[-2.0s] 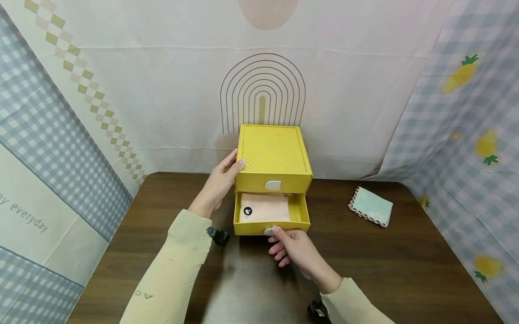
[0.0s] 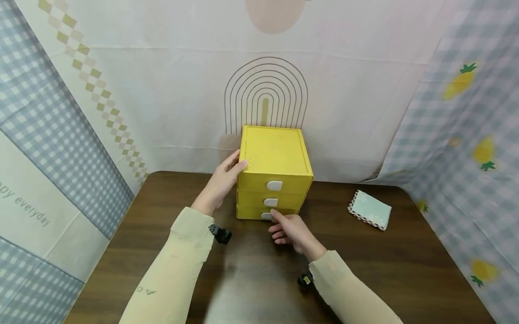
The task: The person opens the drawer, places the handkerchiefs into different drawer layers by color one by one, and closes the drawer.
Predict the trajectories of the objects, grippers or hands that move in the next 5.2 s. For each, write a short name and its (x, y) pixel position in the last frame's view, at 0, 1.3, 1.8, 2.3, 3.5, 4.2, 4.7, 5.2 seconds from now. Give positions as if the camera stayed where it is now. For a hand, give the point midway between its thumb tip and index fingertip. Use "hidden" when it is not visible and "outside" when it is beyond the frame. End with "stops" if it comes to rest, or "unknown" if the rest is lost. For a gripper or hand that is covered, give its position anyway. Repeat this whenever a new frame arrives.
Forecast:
yellow drawer with white handle: (267, 214) (267, 213) (267, 215) (268, 223) (267, 233) stops
right hand: (273, 216) (267, 217) (267, 223) (269, 234) (268, 255) (290, 266) (351, 227) (382, 210)

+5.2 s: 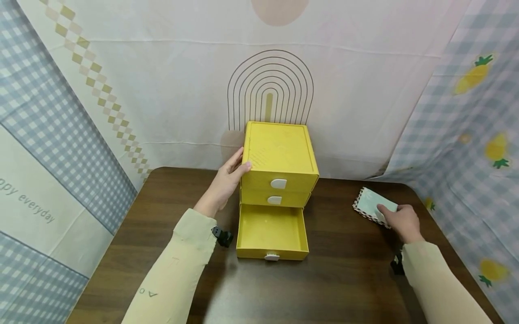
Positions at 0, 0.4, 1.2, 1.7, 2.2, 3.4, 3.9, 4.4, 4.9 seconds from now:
folded mint green handkerchief: (375, 206) (375, 206) (375, 207) (372, 210) hidden (298, 220) (267, 225) (265, 227) (271, 228)

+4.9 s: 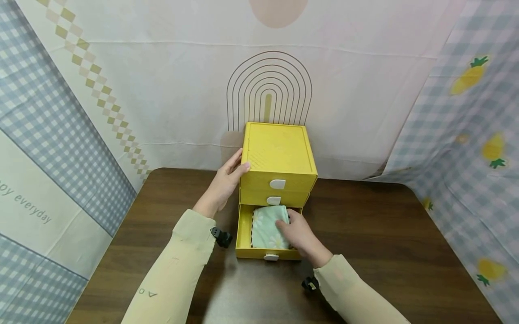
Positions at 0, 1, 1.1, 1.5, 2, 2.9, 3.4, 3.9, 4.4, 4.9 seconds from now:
yellow drawer with white handle: (272, 238) (272, 238) (272, 238) (272, 238) (272, 237) (271, 236) (270, 230) (270, 224) (270, 212) (270, 212)
right hand: (278, 218) (285, 212) (283, 214) (277, 231) (274, 260) (275, 259) (272, 248) (273, 235) (272, 215) (271, 215)

